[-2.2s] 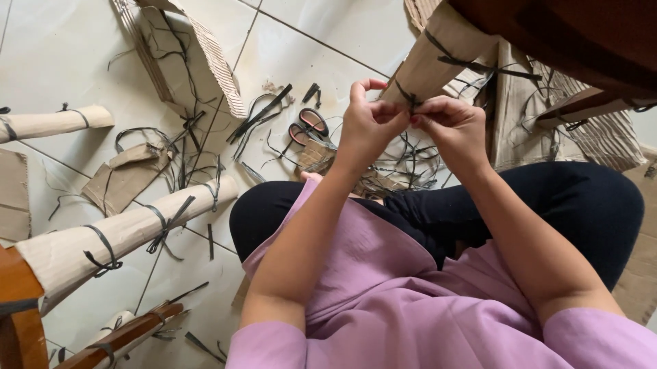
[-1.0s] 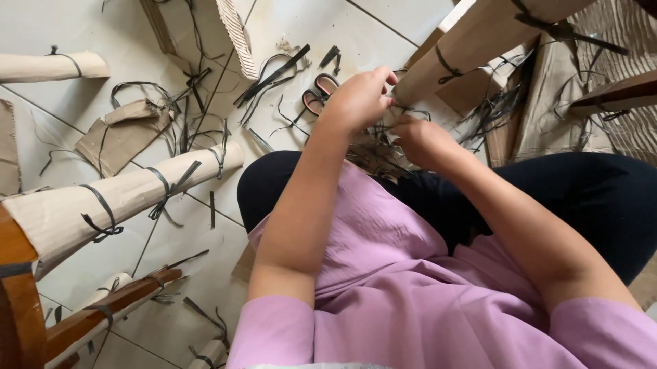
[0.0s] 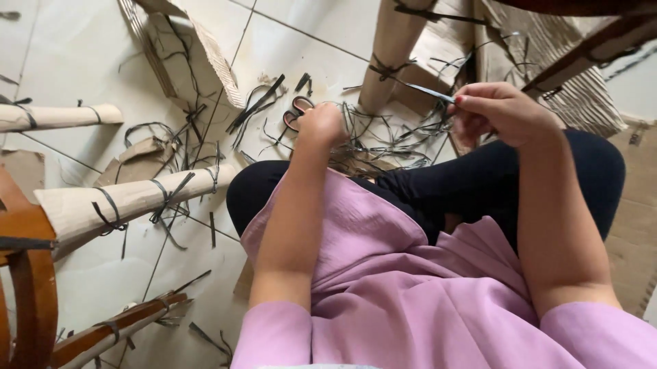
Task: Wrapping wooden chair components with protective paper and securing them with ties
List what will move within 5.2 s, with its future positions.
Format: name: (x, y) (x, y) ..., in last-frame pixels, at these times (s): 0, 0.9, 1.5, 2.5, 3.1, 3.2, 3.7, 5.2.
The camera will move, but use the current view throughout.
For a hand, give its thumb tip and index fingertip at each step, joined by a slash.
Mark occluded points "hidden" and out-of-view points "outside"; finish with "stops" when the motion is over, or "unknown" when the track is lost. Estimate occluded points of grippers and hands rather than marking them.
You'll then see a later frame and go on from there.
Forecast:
short black plastic tie: (429, 92) (422, 99) (406, 61) (382, 99) (385, 109) (387, 105) (375, 101) (377, 105)
left hand: (349, 137)/(332, 118) (372, 98)/(383, 108) (355, 76)/(347, 60) (358, 111)/(360, 111) (374, 115)/(374, 111) (382, 116)/(383, 112) (380, 115)/(383, 107) (382, 110)/(380, 109)
right hand: (459, 102)/(451, 108) (476, 99)/(465, 105) (446, 40)/(447, 45) (396, 102)/(393, 99) (394, 116)/(397, 113) (390, 116)/(396, 116) (381, 110)/(385, 115) (386, 109)/(384, 107)

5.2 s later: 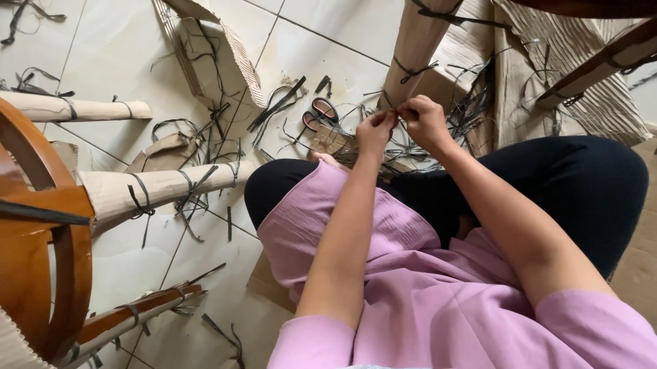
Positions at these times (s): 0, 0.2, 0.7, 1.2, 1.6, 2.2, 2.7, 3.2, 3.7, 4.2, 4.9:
left hand: (396, 112)/(394, 111) (393, 114)/(392, 116) (380, 109)/(384, 109) (405, 111)/(396, 105) (402, 107)/(396, 104) (401, 98)/(395, 104) (398, 94)/(394, 106) (399, 98)/(393, 107) (397, 97)/(392, 114) (392, 103)/(390, 101) (399, 104)/(394, 106)
right hand: (400, 111)/(398, 109) (402, 111)/(398, 109) (416, 94)/(408, 95) (412, 102)/(409, 99) (402, 114)/(405, 109) (400, 104)/(400, 98) (399, 104)/(401, 101) (397, 98)/(401, 98) (399, 100)/(409, 93) (401, 98)/(407, 94) (399, 100)/(404, 94)

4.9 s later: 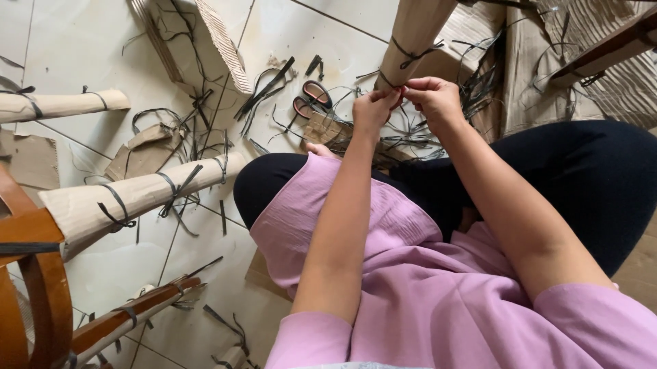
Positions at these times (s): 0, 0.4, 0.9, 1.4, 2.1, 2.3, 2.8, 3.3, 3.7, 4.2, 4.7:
left hand: (401, 92)/(396, 93) (395, 93)/(395, 92) (389, 95)/(381, 80) (385, 125)/(385, 112) (378, 151)/(380, 142) (382, 146)/(386, 135) (386, 140)/(385, 126) (390, 151)/(385, 141) (323, 149)/(318, 145) (276, 117)/(256, 103) (301, 115)/(261, 94)
right hand: (402, 89)/(407, 81) (408, 85)/(413, 77) (388, 150)/(390, 129) (406, 131)/(409, 107) (386, 159)/(382, 163) (383, 157)/(378, 164) (419, 143)/(423, 134) (412, 154)/(409, 141) (359, 139)/(354, 131) (253, 113)/(241, 95) (310, 105)/(306, 81)

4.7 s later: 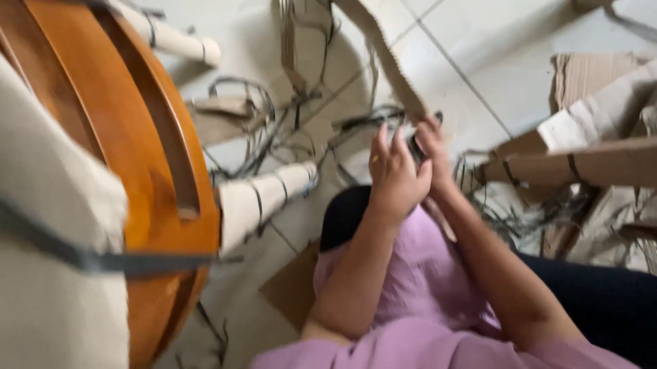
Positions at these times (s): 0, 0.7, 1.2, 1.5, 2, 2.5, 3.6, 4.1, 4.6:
long black plastic tie: hidden hidden hidden hidden hidden (586, 232) (617, 213) (550, 202) (577, 175)
corrugated cardboard strip: (385, 56) (495, 234) (490, 190) (479, 154) (477, 141) (486, 142) (477, 200) (581, 265) (558, 236)
left hand: (430, 165)/(400, 127) (506, 224)/(461, 170) (444, 167)/(457, 161) (451, 155)/(456, 150) (457, 150)/(459, 143) (471, 159)/(466, 149) (485, 194)/(495, 197) (592, 248)/(566, 235) (540, 214)/(562, 223)
right hand: (410, 145)/(418, 123) (514, 264)/(504, 281) (556, 247)/(551, 260) (497, 218)/(495, 212) (439, 178)/(435, 175) (607, 224)/(612, 222) (630, 236)/(615, 232) (552, 217)/(560, 214) (564, 179)/(575, 198)

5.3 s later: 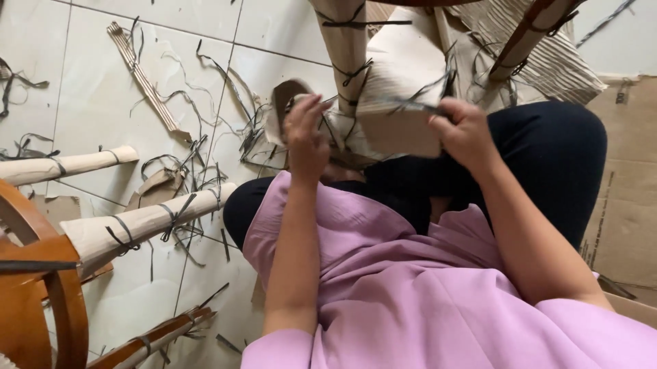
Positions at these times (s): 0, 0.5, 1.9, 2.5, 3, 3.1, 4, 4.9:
long black plastic tie: (413, 105) (415, 105) (565, 78) (587, 64) (560, 52) (546, 59) (559, 47) (599, 1)
corrugated cardboard strip: (285, 103) (272, 101) stops
pale folded cardboard sheet: (400, 103) (393, 114) (371, 122) stops
bunch of corrugated cardboard sheets: (524, 51) (524, 51) (478, 25) (475, 31) (458, 28) (450, 39) (448, 34) (497, 10)
dark wooden chair with wrapped legs: (452, 5) (452, 5) outside outside outside outside outside outside
left hand: (318, 132)/(329, 105) (368, 127)/(339, 107) (548, 32)/(516, 20) (527, 42)/(488, 30) (506, 47)/(475, 27) (502, 53)/(475, 36) (471, 56)/(433, 49) (444, 75)/(434, 74)
right hand: (434, 115)/(433, 120) (421, 137)/(433, 144) (560, 89)/(562, 101) (581, 77)/(591, 79) (548, 73)/(590, 55) (545, 71)/(563, 73) (586, 62)/(584, 46) (630, 25)/(623, 13)

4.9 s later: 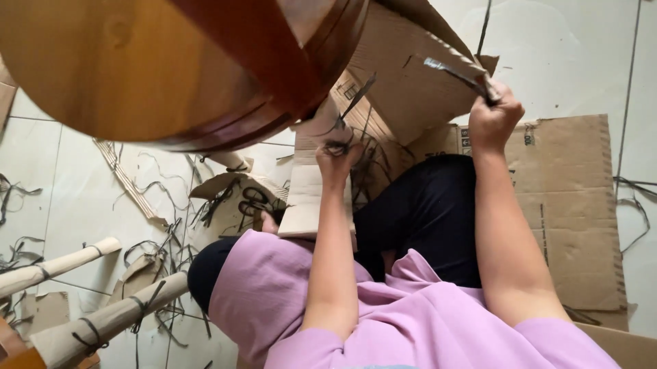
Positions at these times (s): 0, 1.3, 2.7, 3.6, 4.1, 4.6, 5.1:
black-handled scissors: (255, 204) (255, 204) (250, 202) (278, 215) (356, 272) (404, 310) (459, 255)
long black plastic tie: (462, 77) (410, 97) (230, 197) (282, 279) (371, 343) (381, 365) (431, 322)
corrugated cardboard strip: (228, 184) (228, 184) (215, 183) stops
bunch of corrugated cardboard sheets: (421, 72) (371, 75) stops
dark wooden chair with wrapped legs: (231, 62) (210, 117) stops
left hand: (362, 144)/(354, 143) (358, 189)/(337, 152) (197, 212)/(176, 195) (255, 198)/(275, 193) (351, 290)/(350, 269) (395, 364)/(409, 324) (469, 301)/(479, 254)
right hand: (491, 91)/(482, 84) (417, 111)/(426, 103) (249, 205)/(251, 196) (273, 245)/(278, 242) (385, 324)/(395, 306) (412, 346)/(428, 342) (463, 298)/(464, 292)

